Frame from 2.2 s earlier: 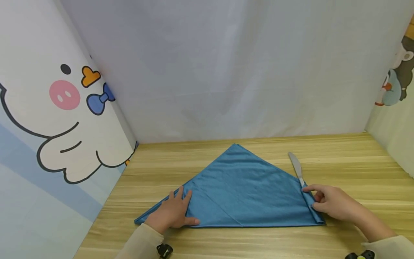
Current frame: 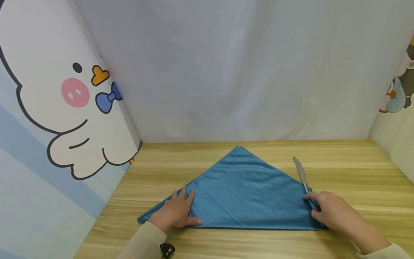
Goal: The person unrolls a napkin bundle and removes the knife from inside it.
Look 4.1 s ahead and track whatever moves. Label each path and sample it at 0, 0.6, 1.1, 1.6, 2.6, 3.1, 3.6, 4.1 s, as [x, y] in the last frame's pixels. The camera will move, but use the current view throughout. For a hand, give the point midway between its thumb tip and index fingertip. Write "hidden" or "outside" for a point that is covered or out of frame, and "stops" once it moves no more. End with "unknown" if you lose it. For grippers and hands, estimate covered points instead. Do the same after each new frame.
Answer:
silver table knife: [304, 180] [305, 180] [306, 179] [307, 178] [312, 180] stops
right hand: [299, 201] [300, 200] [301, 200] [304, 199] [310, 198] [310, 199] [307, 199] [306, 202]

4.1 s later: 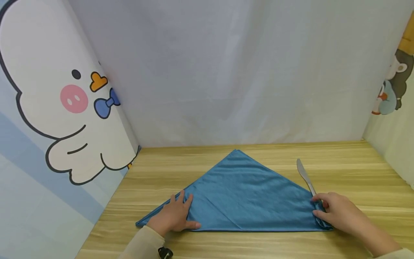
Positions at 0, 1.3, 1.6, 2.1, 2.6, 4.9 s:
right hand: [303, 203] [311, 201] [313, 199] [316, 200] [317, 200] unknown

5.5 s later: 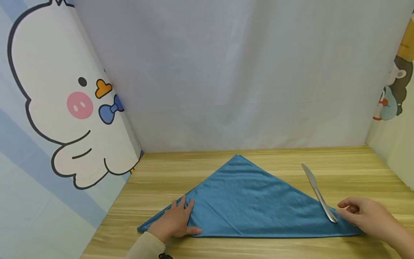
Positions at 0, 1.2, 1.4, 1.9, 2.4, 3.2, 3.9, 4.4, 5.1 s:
silver table knife: [318, 194] [315, 191] [314, 190] [312, 189] [321, 184] [325, 179] stops
right hand: [326, 203] [318, 208] [318, 209] [318, 207] [325, 199] [328, 195] stops

